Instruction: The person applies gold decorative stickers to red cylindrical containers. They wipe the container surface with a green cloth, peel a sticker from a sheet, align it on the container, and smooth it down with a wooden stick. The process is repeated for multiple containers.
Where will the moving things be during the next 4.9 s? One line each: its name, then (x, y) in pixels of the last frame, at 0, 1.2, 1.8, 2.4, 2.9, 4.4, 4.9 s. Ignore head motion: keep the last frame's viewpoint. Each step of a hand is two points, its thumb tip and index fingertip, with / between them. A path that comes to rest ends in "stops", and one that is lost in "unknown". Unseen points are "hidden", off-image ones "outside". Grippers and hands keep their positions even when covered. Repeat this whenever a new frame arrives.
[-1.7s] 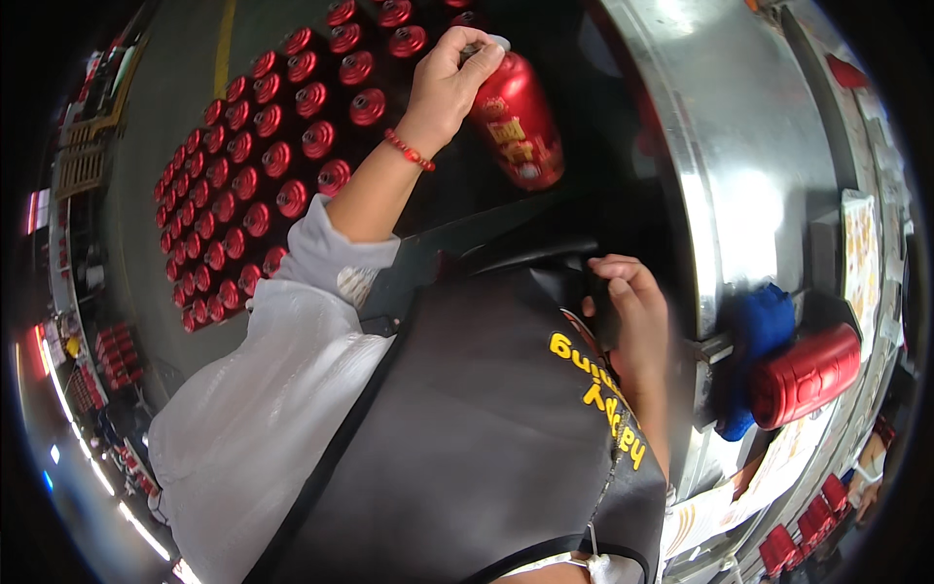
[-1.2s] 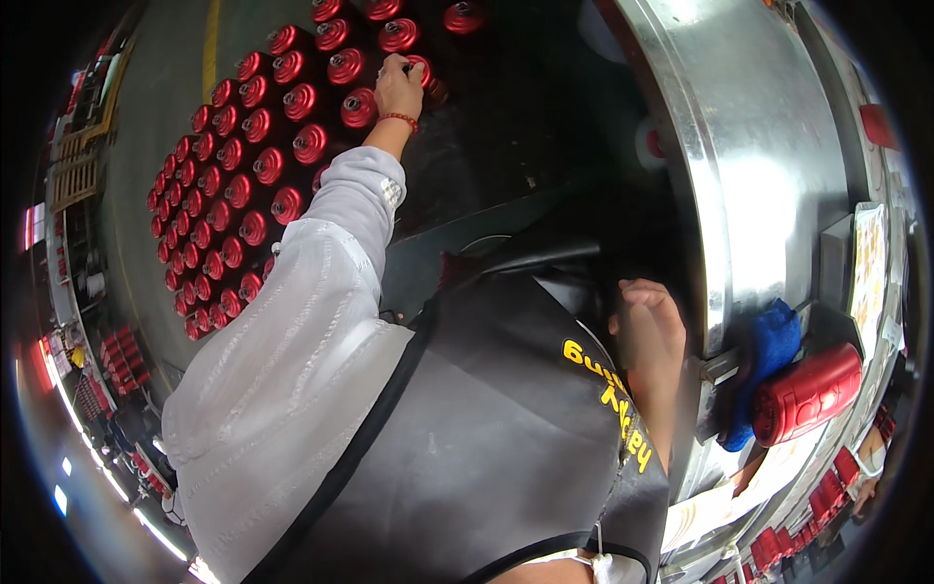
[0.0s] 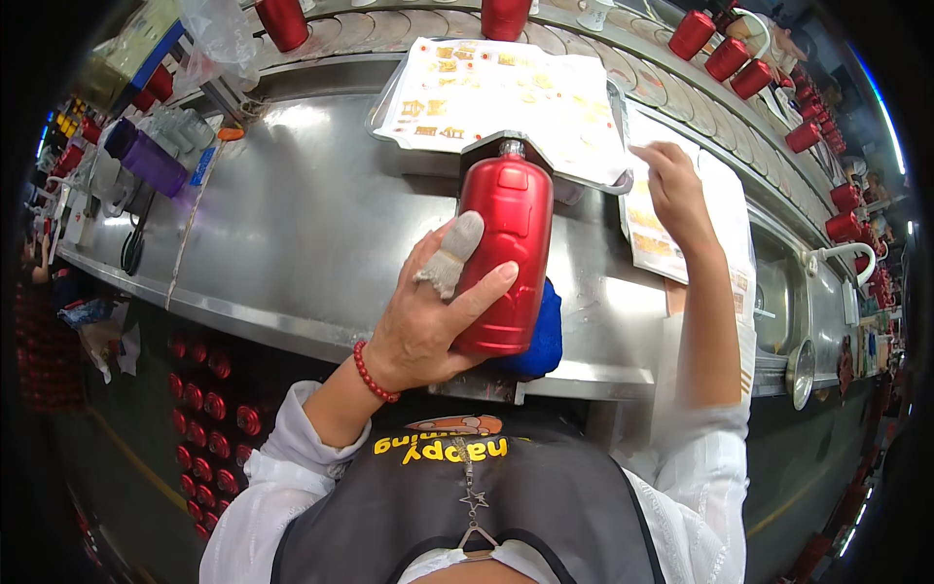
gold Chinese character sticker: hidden hidden (545, 224) (510, 227) (509, 229) (507, 232) (506, 237)
left hand: (504, 333)/(524, 269) (497, 340)/(487, 266) (493, 350)/(447, 225) (503, 266)/(456, 184) (496, 259)/(456, 187) (493, 215)/(465, 171) (502, 181)/(490, 165)
right hand: (654, 170)/(634, 150) (587, 51)/(590, 50) (546, 181)/(559, 180) (521, 191)/(534, 192) (518, 191)/(532, 191) (513, 260)/(549, 196) (512, 266)/(549, 199)

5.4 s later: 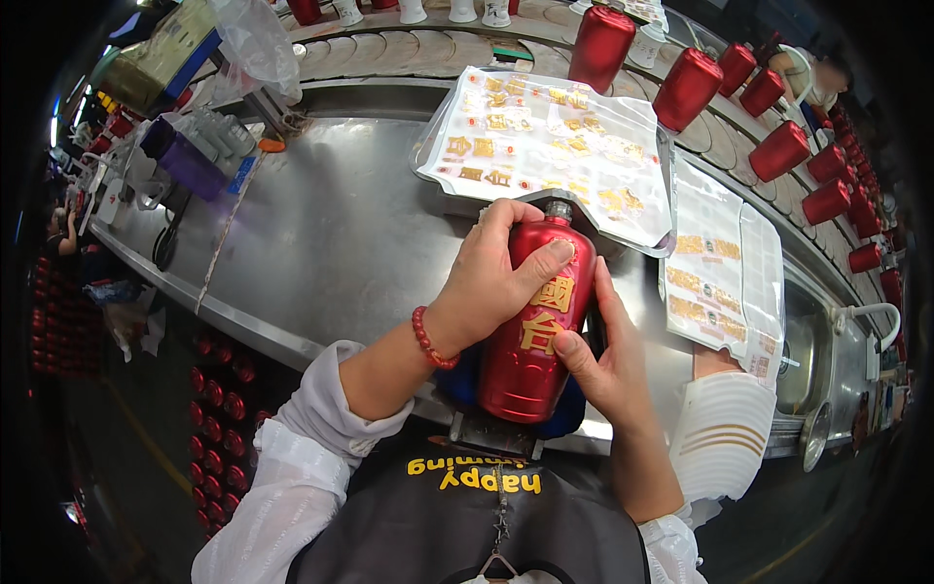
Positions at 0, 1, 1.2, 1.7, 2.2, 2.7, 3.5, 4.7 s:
red bottle: (536, 315) (537, 321) (536, 319) (535, 318) (535, 319) (536, 315) (542, 312) (506, 318)
gold Chinese character sticker: (549, 304) (555, 314) (550, 306) (550, 304) (547, 304) (552, 298) (571, 305) (522, 302)
green squeegee card: hidden (579, 238) (589, 199) (612, 255) (574, 347) (595, 326) (582, 286) hidden
left hand: (557, 248)/(537, 218) (546, 360)/(568, 304) (542, 353)/(572, 296) (544, 338)/(572, 283) (507, 326)/(528, 254) (533, 393)/(570, 335) (532, 402)/(508, 292) (502, 392)/(466, 303)
right hand: (552, 337)/(595, 262) (556, 223)/(569, 208) (576, 177)/(585, 163) (606, 222)/(609, 222) (572, 333)/(578, 322) (602, 294)/(593, 295) (588, 295)/(587, 277) (726, 215)/(742, 204)

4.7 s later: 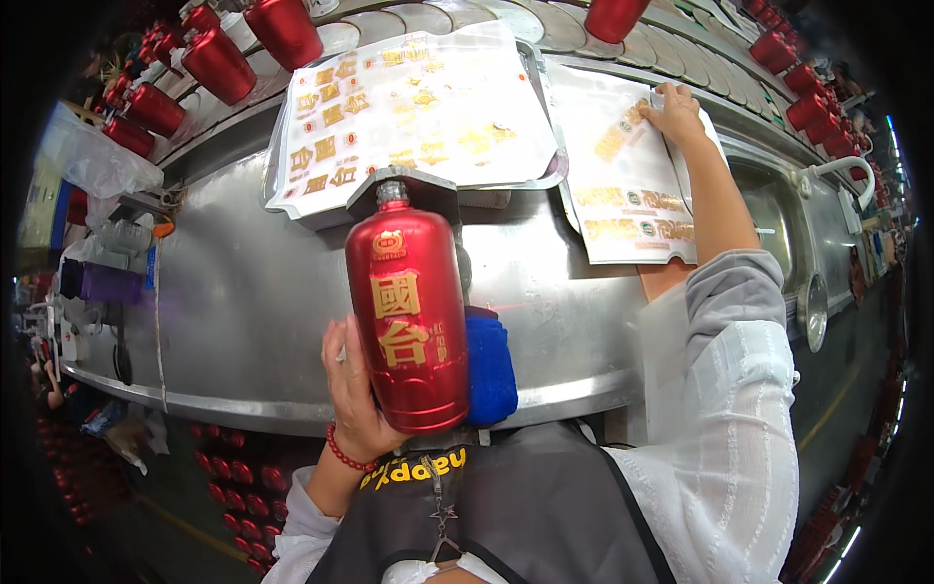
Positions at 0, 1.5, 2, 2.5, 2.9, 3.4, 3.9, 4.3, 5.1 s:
red bottle: (407, 314) (405, 319) (405, 319) (405, 319) (405, 319) (405, 321) (407, 319) (409, 314) (390, 331)
gold Chinese character sticker: (397, 302) (416, 280) (416, 280) (416, 280) (416, 280) (413, 278) (417, 278) (418, 272) (414, 293)
gold dragon band sticker: (620, 131) (421, 378) (447, 358) (446, 356) (445, 355) (436, 360) (438, 356) (439, 352) (441, 367)
left hand: (430, 391)/(351, 321) (378, 392)/(393, 389) (381, 365)/(393, 380) (382, 366)/(388, 383) (385, 365)/(381, 386) (391, 370)/(358, 284) (408, 374)/(365, 274) unknown
right hand: (640, 108)/(655, 91) (516, 360)/(542, 357) (529, 346)/(540, 356) (524, 344)/(534, 356) (513, 341)/(527, 349) (465, 349)/(473, 276) (462, 352)/(473, 271) (457, 375)/(471, 273) (472, 393)/(466, 333)

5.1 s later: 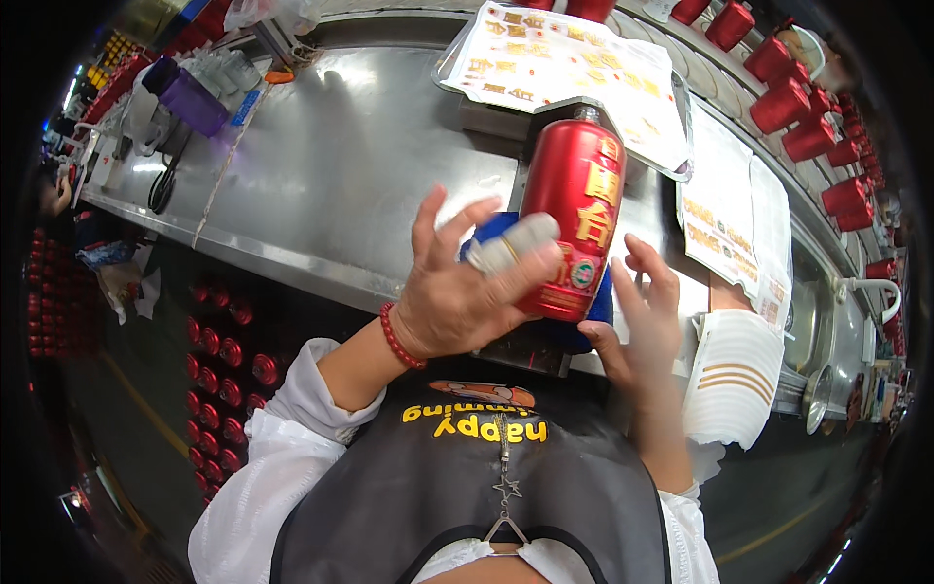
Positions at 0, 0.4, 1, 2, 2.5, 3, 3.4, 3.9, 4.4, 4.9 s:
gold Chinese character sticker: (600, 194) (614, 196) (577, 187) (540, 182) (534, 181) (537, 183) (531, 182) (528, 180) (569, 185) (603, 195)
green squeegee card: hidden hidden hidden hidden (628, 282) (621, 283) (644, 231) (569, 332) (593, 282) (574, 308)
gold dragon band sticker: (579, 273) (564, 265) (557, 263) (547, 264) (549, 263) (556, 262) (548, 261) (546, 261) (548, 261) (559, 259)
left hand: (537, 305)/(558, 251) (527, 310)/(519, 236) (554, 313)/(521, 201) (554, 323)/(518, 204) (544, 316)/(504, 202) (551, 303)/(600, 295) (537, 307)/(509, 202) (539, 310)/(511, 196) (546, 308)/(521, 187) (543, 303)/(517, 191)
right hand: (576, 319)/(606, 255) (577, 320)/(591, 270) (570, 323)/(590, 272) (611, 309)/(599, 259) (625, 255)/(637, 241) (626, 263)/(637, 247) (634, 225)/(647, 203) (583, 316)/(589, 288) (595, 288)/(607, 265) (582, 309)/(594, 282)

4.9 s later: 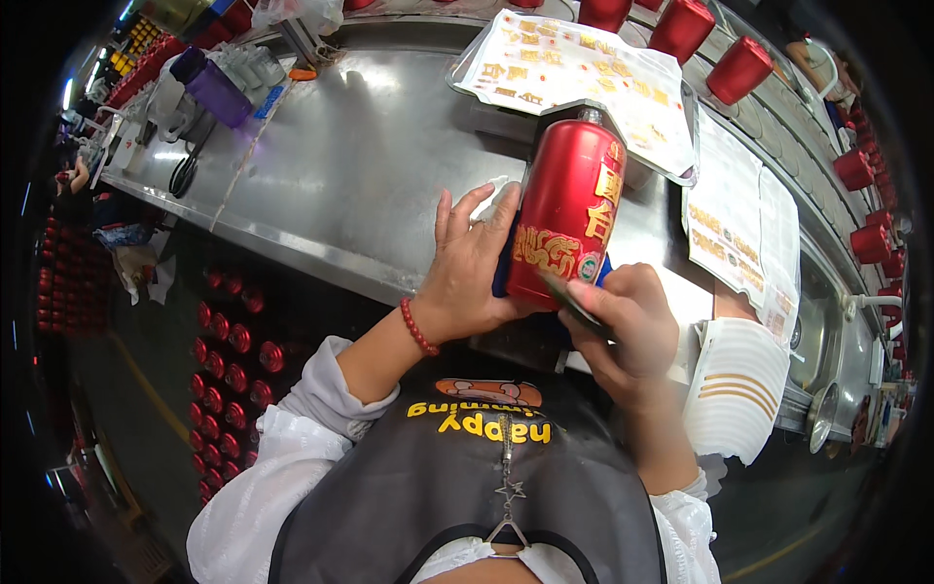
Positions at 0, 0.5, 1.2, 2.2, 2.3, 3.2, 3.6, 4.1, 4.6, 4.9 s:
green squeegee card: (571, 301) (613, 287) (625, 290) (630, 303) (622, 300) (603, 290) (557, 259) (617, 277) (607, 288) (603, 298)
gold dragon band sticker: (560, 255) (562, 255) (580, 262) (569, 261) (567, 259) (553, 256) (541, 257) (565, 256) (560, 258) (552, 251)
left hand: (544, 299)/(521, 187) (551, 308)/(518, 184) (568, 276)/(519, 173) (543, 244)/(525, 237) (543, 243)/(523, 240) (518, 247)/(507, 219) (494, 274)/(488, 211) (545, 305)/(520, 208) (534, 301)/(525, 225) (517, 293)/(498, 220)
right hand: (579, 304)/(590, 276) (624, 255)/(626, 240) (639, 265)/(639, 245) (642, 285)/(643, 261) (635, 282)/(636, 259) (615, 265)/(620, 240) (564, 230)/(568, 211) (631, 250)/(628, 230) (623, 263)/(622, 245) (619, 276)/(623, 256)

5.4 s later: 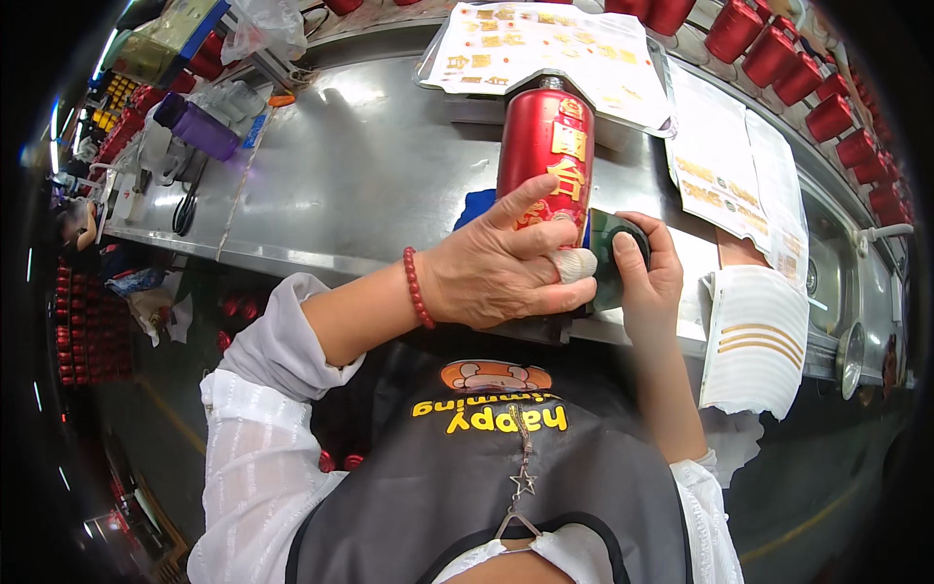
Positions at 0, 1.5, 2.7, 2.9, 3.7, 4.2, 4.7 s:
gold Chinese character sticker: (568, 153) (531, 138) hidden hidden hidden hidden hidden
gold dragon band sticker: (546, 223) (521, 200) (549, 221) (553, 228) (543, 210) stops
thin gold strip sticker: hidden (714, 348) (564, 284) (565, 286) (537, 252) (542, 252) (546, 255)
left hand: (546, 287)/(585, 287) (705, 347)/(690, 347) (561, 304)/(563, 245) (551, 291)/(539, 277) (505, 250)/(490, 247) stops
right hand: (620, 234)/(616, 221) (725, 364)/(725, 344) (580, 307)/(586, 294) (574, 300)/(582, 290) (560, 261)/(579, 256) (566, 262)/(586, 261) (571, 264)/(590, 263)

